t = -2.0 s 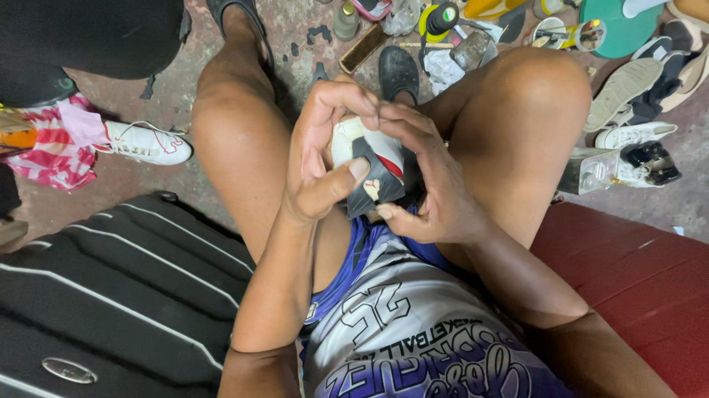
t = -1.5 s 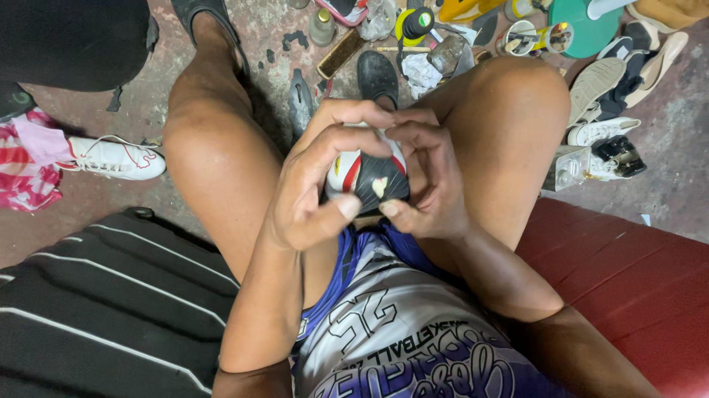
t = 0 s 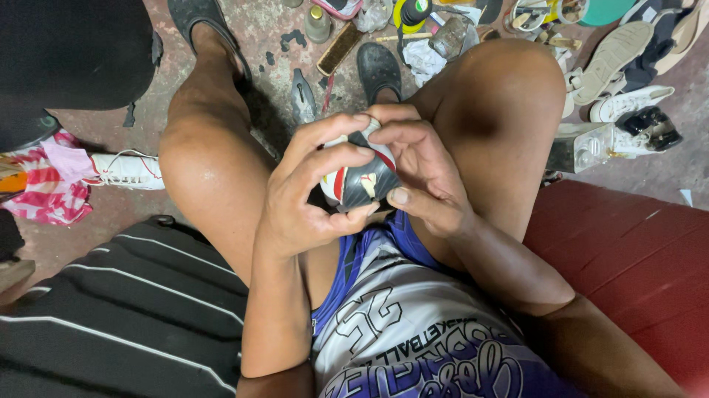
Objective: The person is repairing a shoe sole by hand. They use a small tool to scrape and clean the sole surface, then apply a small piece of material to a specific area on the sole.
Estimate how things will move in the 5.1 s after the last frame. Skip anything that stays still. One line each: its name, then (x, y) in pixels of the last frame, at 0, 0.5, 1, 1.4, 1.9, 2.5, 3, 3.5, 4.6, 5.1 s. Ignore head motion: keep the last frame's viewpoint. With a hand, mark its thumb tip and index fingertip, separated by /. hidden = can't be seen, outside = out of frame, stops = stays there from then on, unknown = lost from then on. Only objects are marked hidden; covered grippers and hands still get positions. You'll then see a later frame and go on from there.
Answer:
white sneaker with red trim: (352, 166) (358, 175) (362, 157) (358, 166) (347, 171) (350, 166) (351, 163) (356, 152) (353, 147) (345, 146)
black ribbed rubber sole piece: (367, 180) (382, 195) (371, 189) (368, 183) (366, 192) (363, 183) (363, 180) (362, 178) (366, 172) (354, 178)
left hand: (378, 199)/(362, 150) (388, 207)/(375, 164) (384, 204)/(364, 159) (378, 203)/(363, 153) (375, 206)/(361, 162) (353, 196)/(357, 152) (352, 194)/(358, 148) (339, 168)/(358, 139) (355, 168)/(347, 127) (334, 158)/(340, 124)
right hand: (395, 194)/(379, 144) (404, 198)/(384, 157) (394, 193)/(380, 155) (377, 200)/(380, 150) (372, 210)/(378, 156) (374, 202)/(375, 149) (382, 187)/(375, 148) (381, 173)/(371, 150) (382, 177)/(385, 152) (377, 175)/(373, 154)

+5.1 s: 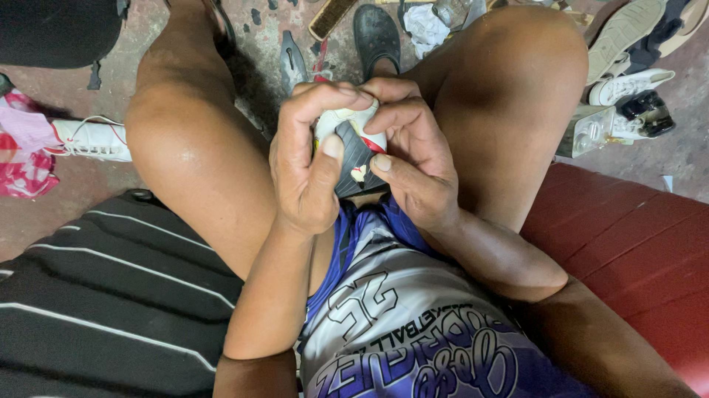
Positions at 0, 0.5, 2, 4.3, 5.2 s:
white sneaker with red trim: (348, 127) (335, 108) hidden (288, 116) (288, 116)
black ribbed rubber sole piece: (357, 164) (356, 161) (383, 136) (382, 79) (404, 120)
left hand: (336, 141)/(343, 102) (313, 107)/(320, 100) (362, 120)/(370, 107) (369, 69)/(371, 45) (424, 143)/(424, 84)
right hand: (381, 161)/(377, 137) (367, 151)/(378, 141) (528, 120)/(523, 95) outside (458, 103)/(461, 93)

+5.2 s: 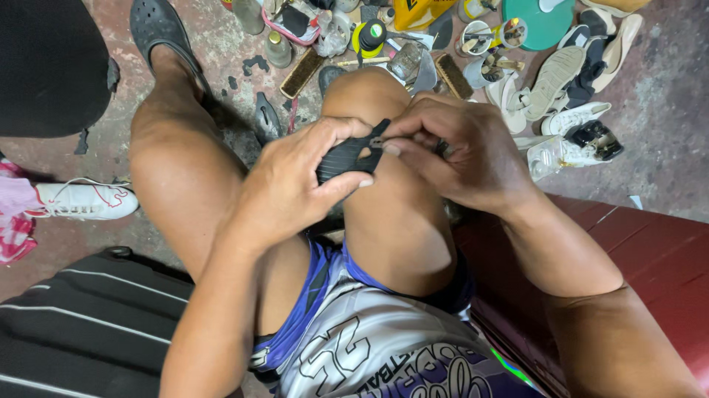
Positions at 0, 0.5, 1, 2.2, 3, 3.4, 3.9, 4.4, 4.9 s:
black ribbed rubber sole piece: (346, 163) (337, 161) (332, 160) (343, 163) (346, 165) (354, 171) (343, 175) (341, 170) (349, 171)
small metal razor blade: (378, 143) (370, 140) (367, 147) (376, 144) (375, 139) (384, 139) (353, 129) (363, 128) (365, 153)
left hand: (368, 181)/(359, 131) (364, 178)/(356, 129) (361, 176)/(354, 129) (372, 171)/(351, 124) (375, 169)/(350, 125) (361, 172)/(358, 139) (322, 161)/(331, 139) (321, 156)/(323, 145) (328, 147)/(334, 151)
right hand: (392, 145)/(393, 136) (381, 149)/(390, 143) (373, 151)/(388, 143) (385, 149)/(402, 145) (387, 146)/(404, 144) (388, 147)/(400, 149) (357, 141)/(373, 139) (362, 138)/(379, 146) (370, 161)/(385, 172)

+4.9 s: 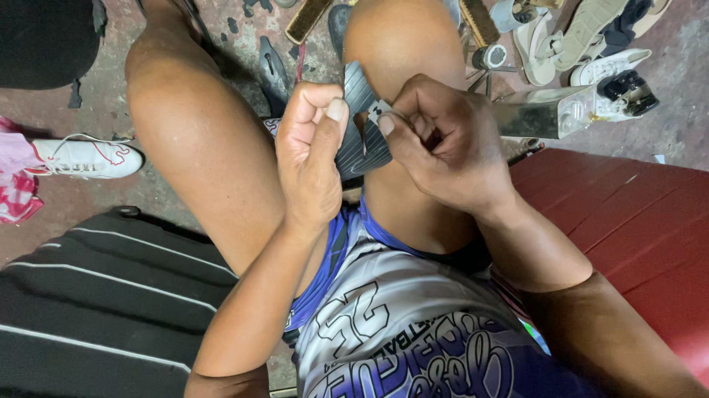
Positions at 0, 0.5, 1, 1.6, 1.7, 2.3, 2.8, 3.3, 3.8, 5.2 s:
black ribbed rubber sole piece: (361, 133) (363, 131) (365, 128) (366, 126) (365, 124) (371, 125) (372, 128) (369, 127) (377, 124) (362, 104)
small metal razor blade: (380, 112) (382, 111) (386, 110) (381, 118) (378, 122) (380, 119) (381, 123) (382, 121) (383, 129) (448, 43)
left hand: (338, 104)/(345, 109) (343, 113)/(347, 109) (343, 110)/(348, 108) (345, 108)/(351, 108) (345, 108)/(351, 108) (351, 111)/(355, 111) (352, 113)/(356, 113) (350, 116)/(352, 111) (357, 117)/(359, 119) (354, 91)/(344, 79)
right hand: (386, 121)/(402, 133) (385, 121)/(404, 131) (388, 119)/(407, 135) (383, 128)/(400, 140) (381, 131)/(399, 139) (380, 128)/(401, 135) (383, 137)/(406, 139) (383, 132)/(407, 137) (382, 136)/(403, 142) (452, 53)/(440, 50)

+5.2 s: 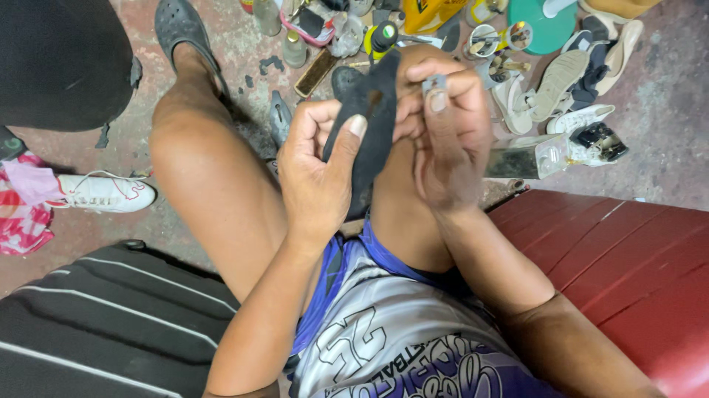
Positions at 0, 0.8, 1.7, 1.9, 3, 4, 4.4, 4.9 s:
black ribbed rubber sole piece: (366, 135) (376, 169) (371, 179) (361, 188) (351, 185) (357, 192) (368, 191) (368, 186)
small metal razor blade: (434, 86) (386, 91) (383, 109) (390, 113) (359, 107) (369, 133) (387, 146) (388, 141)
left hand: (359, 124)/(351, 115) (353, 155)/(362, 152) (336, 154)/(355, 155) (329, 152)/(351, 154) (307, 148)/(372, 138) (325, 162)/(370, 152) (341, 163)/(380, 182) (345, 165)/(388, 168)
right hand: (438, 94)/(428, 91) (395, 102)/(402, 99) (388, 116)/(400, 120) (400, 120)/(399, 122) (370, 119)/(375, 124) (377, 141)/(387, 153) (386, 151)/(394, 157) (389, 151)/(398, 153)

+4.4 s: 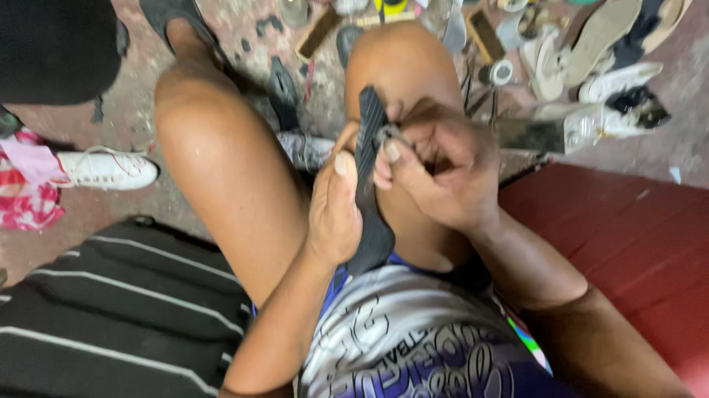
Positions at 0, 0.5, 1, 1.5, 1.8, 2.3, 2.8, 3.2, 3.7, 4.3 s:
black ribbed rubber sole piece: (369, 186) (368, 181) (372, 179) (371, 179) (358, 172) (344, 172) (310, 155) (292, 155) (286, 166) (291, 165)
small metal razor blade: (389, 136) (390, 129) (391, 133) (385, 138) (415, 125) (433, 99) (397, 83) (393, 91) stops
left hand: (336, 157)/(382, 173) (341, 160)/(390, 158) (344, 157)/(393, 155) (342, 155)/(389, 161) (311, 137)/(380, 114) (338, 103)/(384, 132) (361, 81)/(356, 100) (360, 84)/(348, 98) (360, 82)/(353, 105) (366, 75)/(354, 109)
right hand: (388, 142)/(397, 148) (392, 140)/(402, 142) (392, 143)/(398, 150) (385, 148)/(394, 153) (411, 137)/(414, 136) (431, 106)/(446, 99) (407, 92)/(421, 88) (401, 99)/(413, 96) (390, 98)/(412, 99) (393, 99)/(411, 101)

